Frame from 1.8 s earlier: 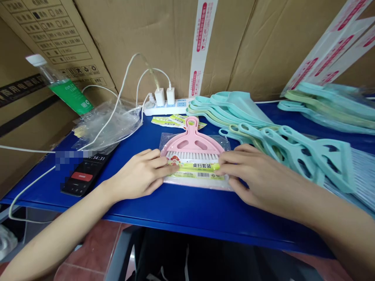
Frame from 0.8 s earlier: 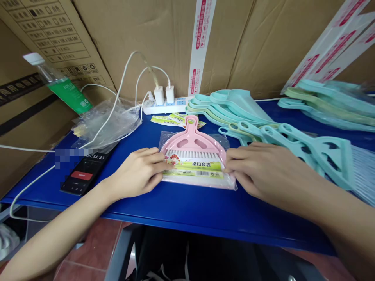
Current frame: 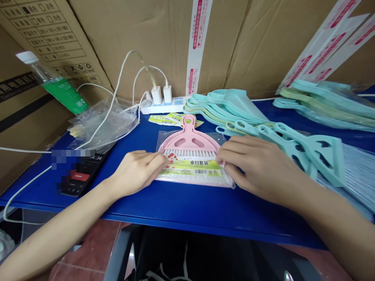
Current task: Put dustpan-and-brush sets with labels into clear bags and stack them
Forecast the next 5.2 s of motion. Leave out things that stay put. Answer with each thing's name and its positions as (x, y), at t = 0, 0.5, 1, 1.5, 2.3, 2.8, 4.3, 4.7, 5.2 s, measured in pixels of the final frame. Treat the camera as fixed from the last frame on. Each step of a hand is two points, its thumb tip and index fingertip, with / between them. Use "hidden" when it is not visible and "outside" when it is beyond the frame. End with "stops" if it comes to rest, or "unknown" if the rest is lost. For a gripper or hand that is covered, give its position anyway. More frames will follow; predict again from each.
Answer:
left hand: (164, 163)/(163, 167) (172, 174)/(169, 176) (178, 178)/(177, 177) (171, 169)/(170, 172) (160, 166)/(158, 171) (161, 166)/(162, 170) (176, 180)/(182, 171) (175, 177)/(176, 174) (167, 170)/(167, 171)
right hand: (223, 155)/(218, 168) (214, 171)/(196, 177) (215, 170)/(200, 180) (235, 164)/(233, 183) (235, 160)/(233, 176) (232, 152)/(226, 167) (229, 163)/(220, 179) (235, 163)/(231, 178) (231, 165)/(230, 178)

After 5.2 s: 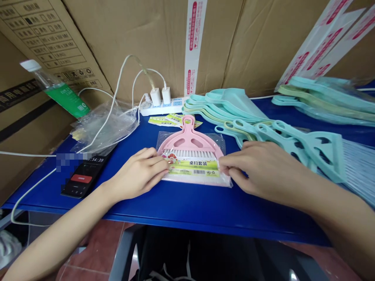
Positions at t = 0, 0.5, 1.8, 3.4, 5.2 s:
pink dustpan-and-brush set in clear bag: (190, 154) (189, 153) (190, 153) (183, 127) hidden
left hand: (167, 170)/(168, 172) (161, 162)/(161, 166) (162, 166)/(161, 169) (158, 172)/(166, 171) (167, 159)/(175, 162)
right hand: (230, 164)/(229, 177) (231, 161)/(225, 175) (207, 171)/(199, 174) (215, 137)/(213, 116) unknown

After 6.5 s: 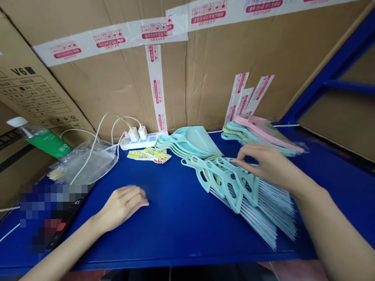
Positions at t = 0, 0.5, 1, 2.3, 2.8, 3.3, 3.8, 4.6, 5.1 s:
teal dustpan: (198, 139) (198, 139) (199, 139) (166, 193) (167, 201) (166, 214) (170, 216) (173, 210) (172, 213)
teal hand brush: (232, 193) (232, 193) (232, 193) (232, 193) (223, 200) (185, 193) (169, 193) (168, 204) (166, 206)
left hand: (147, 200)/(145, 206) (190, 198)/(178, 198) (193, 151)/(197, 152) (142, 220)/(149, 220) (144, 227)/(150, 227) (124, 198)/(132, 194) (131, 192)/(132, 203) (137, 198)/(140, 198) (137, 200)/(138, 204)
right hand: (232, 157)/(241, 165) (246, 138)/(247, 127) (239, 142)/(237, 128) (215, 175)/(221, 173) (184, 192)/(184, 184) (148, 201)/(149, 197) (132, 206)/(132, 201) (160, 222)/(155, 195) unknown

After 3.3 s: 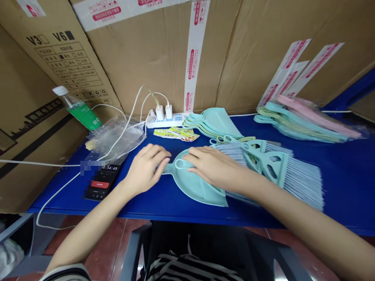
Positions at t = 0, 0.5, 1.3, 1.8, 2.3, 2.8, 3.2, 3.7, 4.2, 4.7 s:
teal dustpan: (199, 183) (199, 186) (203, 177) (202, 177) (201, 178) (201, 178) (198, 174) (192, 174) (191, 177) (189, 177)
teal hand brush: (216, 167) (197, 167) (197, 175) (196, 177) (195, 177) (196, 177) (192, 175) (185, 175) stops
left hand: (169, 161)/(172, 161) (169, 159)/(168, 170) (176, 164)/(176, 167) (178, 166)/(175, 171) (177, 166)/(173, 172) (179, 167)/(173, 172) (174, 165)/(174, 163) (162, 161)/(169, 163) (156, 166)/(161, 172) (156, 167)/(159, 173)
right hand: (187, 168)/(185, 165) (169, 173)/(167, 169) (198, 187)/(188, 166) unknown

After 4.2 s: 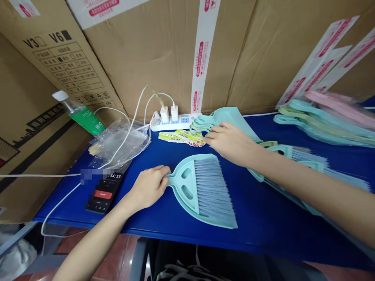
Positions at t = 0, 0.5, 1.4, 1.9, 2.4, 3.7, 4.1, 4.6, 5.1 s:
teal dustpan: (202, 191) (201, 192) (203, 192) (203, 192) (203, 193) (215, 194) (218, 193) (221, 192) (218, 190)
teal hand brush: (193, 186) (192, 186) (194, 185) (194, 184) (194, 185) (205, 186) (207, 185) (210, 185) (208, 188)
yellow-green paper label: (191, 137) (190, 137) (211, 190) (211, 189) (212, 189) (224, 189) (227, 190) (228, 187) (228, 177)
left hand: (162, 176)/(167, 182) (162, 177)/(165, 184) (165, 175)/(167, 182) (166, 175)/(168, 184) (166, 176)/(169, 182) (180, 174)/(183, 182) (180, 173)/(180, 179) (183, 171)/(181, 177) (156, 155)/(155, 149)
right hand: (212, 140)/(207, 145) (207, 139)/(208, 147) (217, 204)/(206, 187) (212, 206)/(204, 169) (223, 187)/(223, 154) (225, 201)/(215, 166) (227, 202)/(214, 169) (220, 218)/(202, 185) (214, 233)/(208, 207)

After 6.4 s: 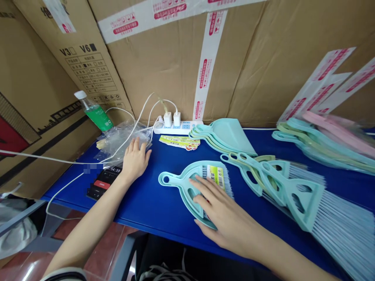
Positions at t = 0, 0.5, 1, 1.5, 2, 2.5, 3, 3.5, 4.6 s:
teal dustpan: (205, 194) (204, 194) (206, 193) (210, 188) (213, 191) (215, 191) (209, 192) (203, 197) (202, 197)
teal hand brush: (196, 190) (196, 190) (197, 187) (202, 183) (204, 186) (207, 186) (202, 187) (195, 189) (193, 189)
yellow-green paper label: (216, 183) (217, 182) (218, 183) (224, 180) (227, 182) (231, 184) (226, 185) (211, 200) (210, 196)
clear plastic bag: (124, 140) (127, 143) (146, 150) (152, 170) (156, 168) (161, 172) (158, 172) (150, 182) (150, 182)
left hand: (148, 150)/(147, 144) (146, 149)/(149, 143) (148, 167)/(162, 168) (149, 199)/(156, 201) (159, 179)/(160, 182) (166, 176)/(167, 180) (176, 181)/(174, 187) (167, 183)/(172, 180) (174, 218)/(175, 221)
right hand: (196, 218)/(195, 209) (195, 217)/(193, 209) (195, 215)/(194, 207) (198, 205)/(195, 200) (198, 208)/(194, 199) (199, 207)/(194, 197) (195, 211)/(189, 199) (206, 204)/(201, 182) (247, 181)/(235, 167)

